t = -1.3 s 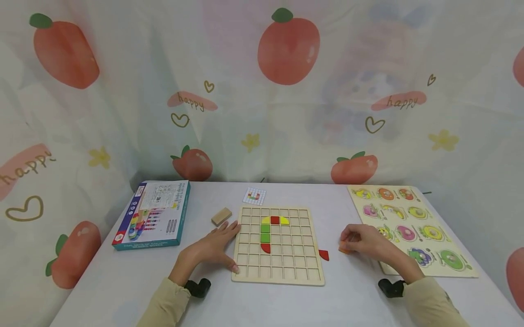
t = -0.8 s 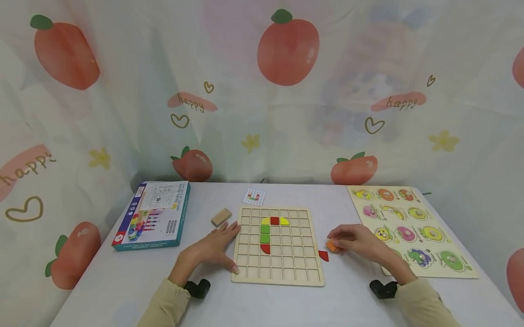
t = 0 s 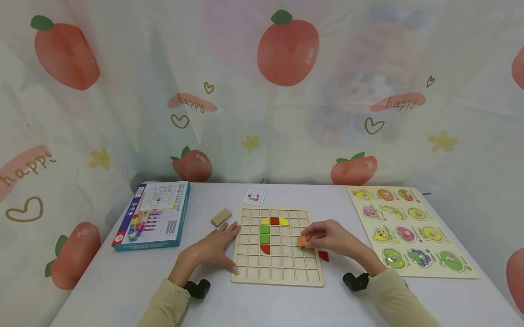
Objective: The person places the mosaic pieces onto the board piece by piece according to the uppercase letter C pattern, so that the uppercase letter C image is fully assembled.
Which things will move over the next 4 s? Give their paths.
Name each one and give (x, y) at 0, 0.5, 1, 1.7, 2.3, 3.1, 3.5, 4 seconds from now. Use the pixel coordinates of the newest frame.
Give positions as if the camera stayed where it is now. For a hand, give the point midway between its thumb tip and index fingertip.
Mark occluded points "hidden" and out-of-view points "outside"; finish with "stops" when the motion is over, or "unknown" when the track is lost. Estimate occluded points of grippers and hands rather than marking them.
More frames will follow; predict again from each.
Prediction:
orange square mosaic tile: (302, 242) (287, 244) (276, 248) stops
red quarter-circle mosaic tile: (323, 255) (323, 255) (323, 255) (323, 255) (324, 257) (322, 250) (311, 248) (295, 249)
right hand: (313, 240) (298, 244) (286, 248) (299, 245) (328, 250) (332, 251) (320, 245) (304, 246)

